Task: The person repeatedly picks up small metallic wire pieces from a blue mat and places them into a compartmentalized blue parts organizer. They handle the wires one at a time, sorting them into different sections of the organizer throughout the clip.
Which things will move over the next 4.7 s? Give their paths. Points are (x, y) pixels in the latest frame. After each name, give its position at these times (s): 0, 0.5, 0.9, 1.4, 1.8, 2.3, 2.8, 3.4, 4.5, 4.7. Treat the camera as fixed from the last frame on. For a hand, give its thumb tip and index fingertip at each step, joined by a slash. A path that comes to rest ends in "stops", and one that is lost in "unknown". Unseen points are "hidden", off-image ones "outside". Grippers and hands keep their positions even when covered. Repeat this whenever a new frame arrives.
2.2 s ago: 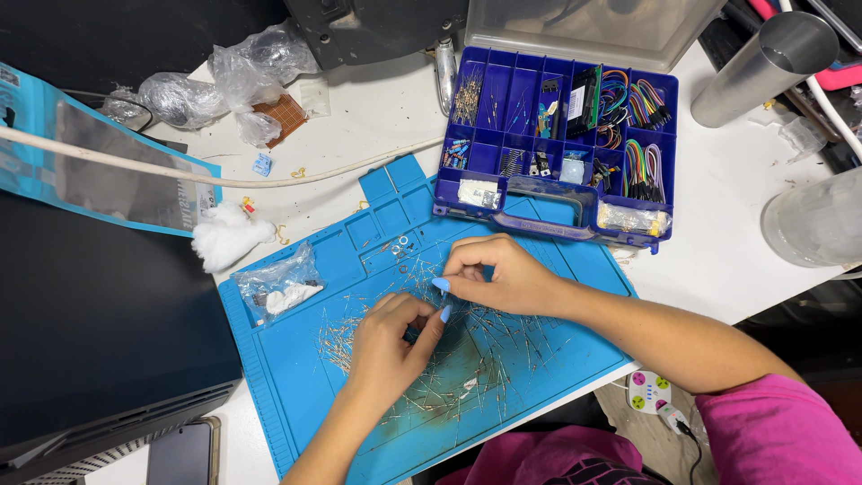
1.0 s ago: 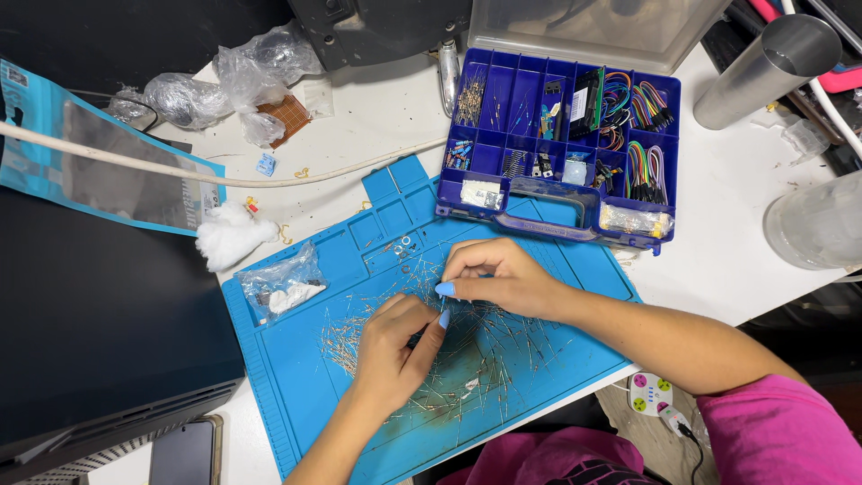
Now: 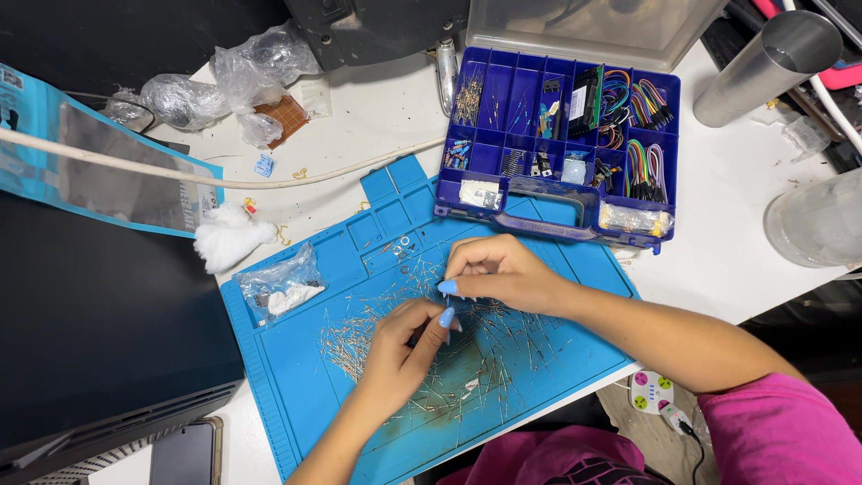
thin wire-lead resistor: (446, 300) (451, 299) (448, 303) (453, 319) (455, 299) (446, 306) (451, 302) (499, 172) (503, 150) (517, 110)
left hand: (449, 315)/(458, 330) (455, 327)/(455, 350) (455, 328)/(454, 349) (449, 330)/(447, 347) (438, 318)/(442, 338) (438, 320)/(447, 334) (441, 330)/(440, 344) (448, 327)/(445, 341) stops
right hand: (447, 290)/(448, 293) (451, 276)/(454, 280) (443, 283)/(443, 283) (451, 310)/(457, 312) (460, 277)/(467, 283) (450, 289)/(452, 293) (454, 279)/(467, 284) (513, 147)/(517, 153) (509, 124)/(511, 129) (515, 78)/(524, 96)

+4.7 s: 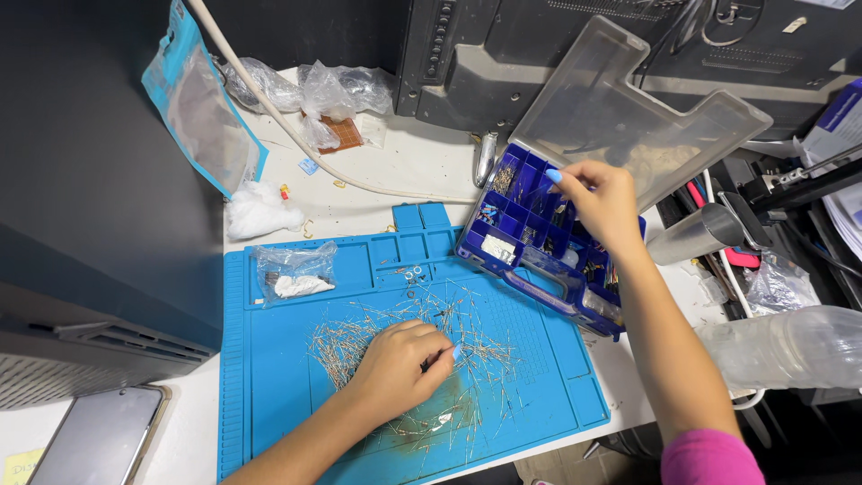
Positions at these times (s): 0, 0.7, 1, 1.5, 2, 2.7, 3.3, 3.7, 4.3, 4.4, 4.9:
left hand: (452, 351)/(437, 366) (452, 351)/(437, 367) (452, 353)/(437, 369) (449, 345)/(440, 359) (446, 337)/(445, 320) (441, 343)/(443, 336) (450, 338)/(445, 337) stops
right hand: (554, 173)/(555, 188) (564, 156)/(562, 173) (559, 175)/(560, 195) (510, 244)/(507, 252) (468, 328)/(467, 312) (468, 331)/(470, 331) (465, 317)/(469, 319) (466, 312)/(471, 315) (462, 316)/(467, 319) stops

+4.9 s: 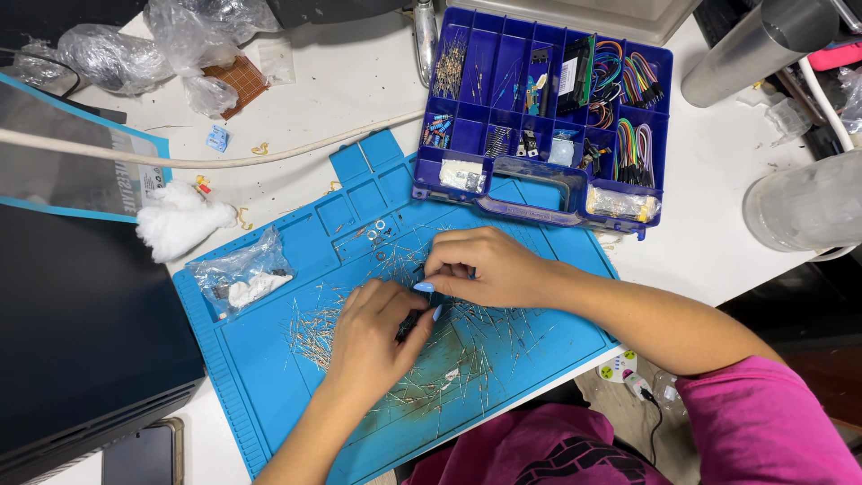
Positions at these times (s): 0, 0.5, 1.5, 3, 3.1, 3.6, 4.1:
left hand: (434, 312)/(425, 311) (433, 315)/(427, 310) (434, 314)/(428, 312) (432, 317)/(425, 327) (430, 317)/(423, 327) (434, 322)/(426, 335) (436, 321)/(429, 312)
right hand: (429, 281)/(432, 284) (430, 286)/(439, 289) (428, 281)/(434, 288) (436, 264)/(444, 278) (432, 292)/(426, 283) (439, 263)/(444, 267) (428, 285)/(433, 286)

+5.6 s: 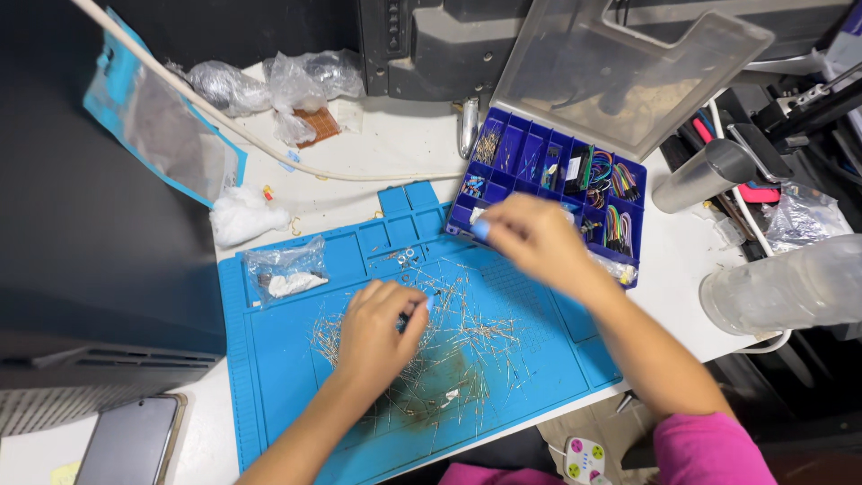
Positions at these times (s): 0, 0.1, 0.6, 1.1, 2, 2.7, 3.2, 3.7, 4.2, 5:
left hand: (421, 304)/(426, 304) (415, 300)/(417, 295) (402, 318)/(397, 297) (414, 341)/(410, 320) (425, 301)/(420, 303) (425, 302)/(429, 297) (430, 305)/(432, 294) (432, 304)/(432, 307) (427, 300)/(429, 304) (441, 313)/(437, 318)
right hand: (484, 224)/(477, 219) (463, 274)/(456, 264) (448, 307)/(441, 296) (442, 312)/(433, 305) (445, 302)/(441, 299) (447, 295)/(441, 295) (450, 299)/(445, 303) (447, 299)/(447, 301) (453, 288)/(453, 293) (447, 296)/(450, 302)

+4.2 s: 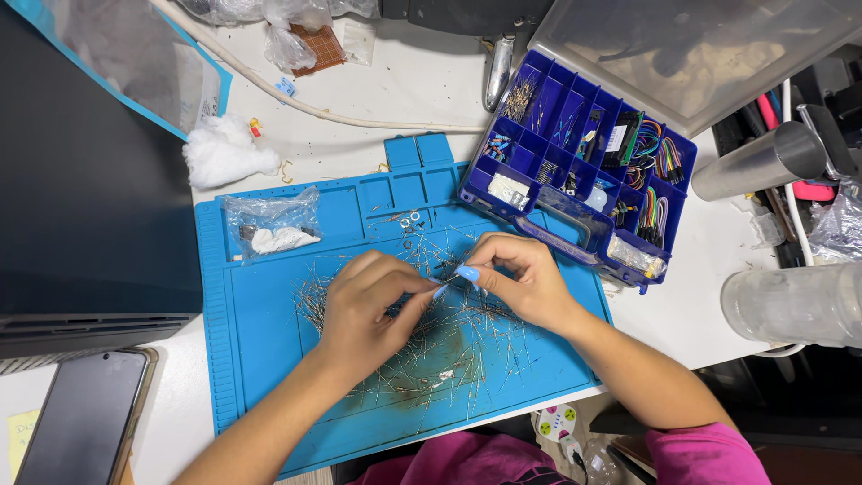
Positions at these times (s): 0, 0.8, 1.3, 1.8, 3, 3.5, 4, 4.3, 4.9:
thin wire-lead resistor: (450, 279) (450, 293) (446, 295) (469, 271) hidden hidden hidden hidden hidden
thin wire-lead resistor: hidden hidden hidden hidden hidden (437, 303) (446, 292) (444, 294) (450, 286)
left hand: (434, 283)/(436, 289) (447, 298)/(443, 302) (451, 307)/(441, 291) (436, 293)/(432, 304) (414, 342)/(408, 312) (422, 312)/(414, 312) (426, 316)/(431, 306) (437, 317)/(434, 303) (430, 316)/(426, 309)
right hand: (463, 270)/(463, 276) (456, 278)/(458, 286) (454, 282)/(459, 290) (491, 261)/(496, 271) (452, 305)/(443, 296) (446, 307)/(436, 297) (463, 278)/(460, 282) (458, 280)/(458, 286) (465, 264)/(460, 281)

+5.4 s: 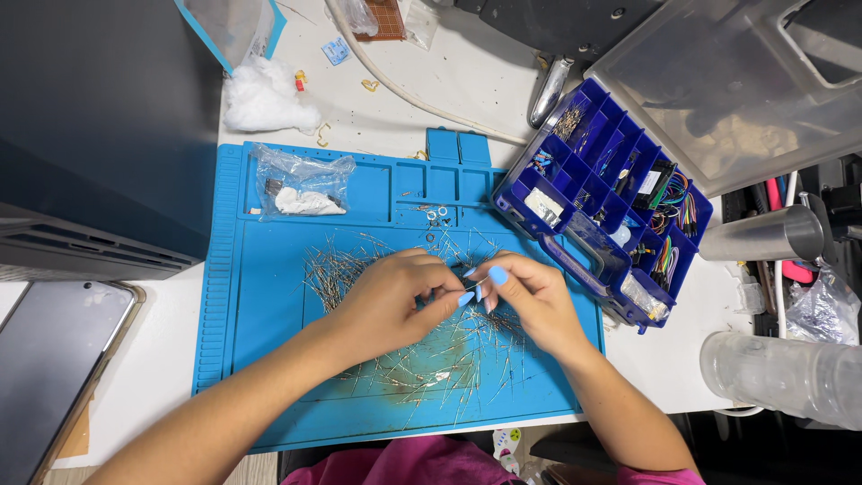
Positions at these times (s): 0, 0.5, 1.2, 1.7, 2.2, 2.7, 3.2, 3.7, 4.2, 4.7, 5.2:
thin wire-lead resistor: (474, 284) (476, 295) (606, 140) hidden hidden hidden hidden hidden hidden hidden hidden
thin wire-lead resistor: hidden hidden hidden hidden (460, 306) (480, 296) (485, 294) (480, 295) (484, 296) (483, 290) (486, 285)
left hand: (459, 296)/(456, 306) (470, 304)/(467, 316) (465, 310)/(447, 325) (436, 314)/(444, 288) (434, 315)/(437, 298) (466, 305)/(464, 301) (472, 304)/(469, 303) (473, 306)/(471, 308) (486, 325)/(482, 297) (476, 314)/(474, 314) (474, 304)/(463, 313)
right hand: (493, 272)/(472, 284) (479, 283)/(476, 279) (623, 126)/(624, 149) (564, 189)/(557, 191) (490, 310)/(484, 292) (494, 283)/(483, 280) (498, 276)/(494, 276) (488, 285)/(485, 279) (493, 286)/(481, 280) (499, 276)/(490, 272) (501, 274)/(495, 274)

